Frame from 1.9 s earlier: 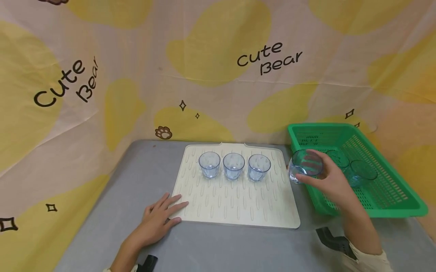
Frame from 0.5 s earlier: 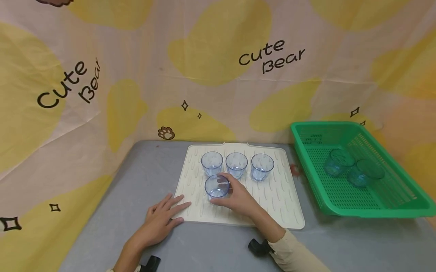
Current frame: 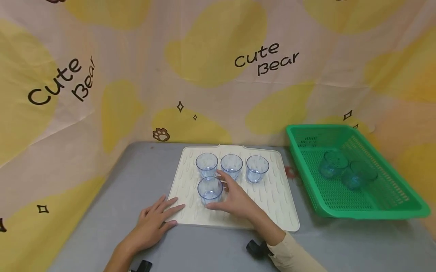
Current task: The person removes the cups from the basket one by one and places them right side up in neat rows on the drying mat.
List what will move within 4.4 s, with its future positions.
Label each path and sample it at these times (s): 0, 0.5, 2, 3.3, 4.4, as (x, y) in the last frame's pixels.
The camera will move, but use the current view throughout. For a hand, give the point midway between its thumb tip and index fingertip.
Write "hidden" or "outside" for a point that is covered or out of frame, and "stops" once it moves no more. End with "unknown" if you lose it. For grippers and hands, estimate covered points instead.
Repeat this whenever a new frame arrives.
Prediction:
clear blue cup: (359, 175) (359, 175) (358, 175) (342, 184) (347, 170)
right hand: (209, 188) (271, 172) (364, 174) (343, 182) (348, 166)

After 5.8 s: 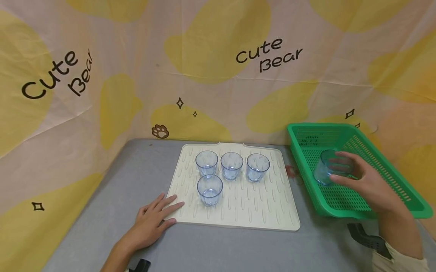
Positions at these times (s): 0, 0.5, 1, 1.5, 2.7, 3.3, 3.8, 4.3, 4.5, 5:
clear blue cup: (333, 168) (306, 170) (288, 175) (268, 181) (238, 192) stops
right hand: (331, 166) (305, 168) (287, 174) (265, 179) (235, 191) (236, 190) (247, 180) (285, 153) (300, 143) (324, 145)

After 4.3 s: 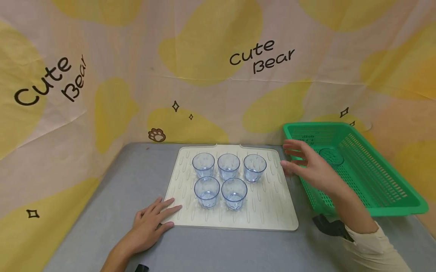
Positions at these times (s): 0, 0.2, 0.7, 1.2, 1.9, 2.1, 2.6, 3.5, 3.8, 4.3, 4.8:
clear blue cup: (330, 159) (330, 159) (330, 159) (326, 162) (327, 161) (328, 159) (329, 156) (333, 149) (333, 151) (327, 159) (316, 166)
right hand: (281, 152) (295, 143) (319, 144) (326, 155) (326, 159) (326, 157) (325, 151) (327, 143) (327, 144) (322, 153) (312, 163)

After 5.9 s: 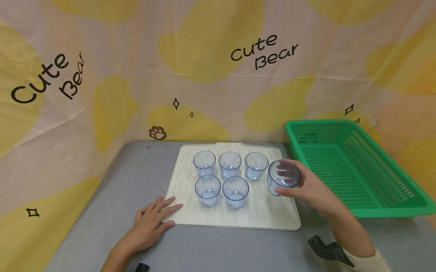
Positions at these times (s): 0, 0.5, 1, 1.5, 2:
clear blue cup: (283, 178) (273, 185) (268, 193) stops
right hand: (276, 175) (267, 183) (261, 192) (260, 193) (267, 177)

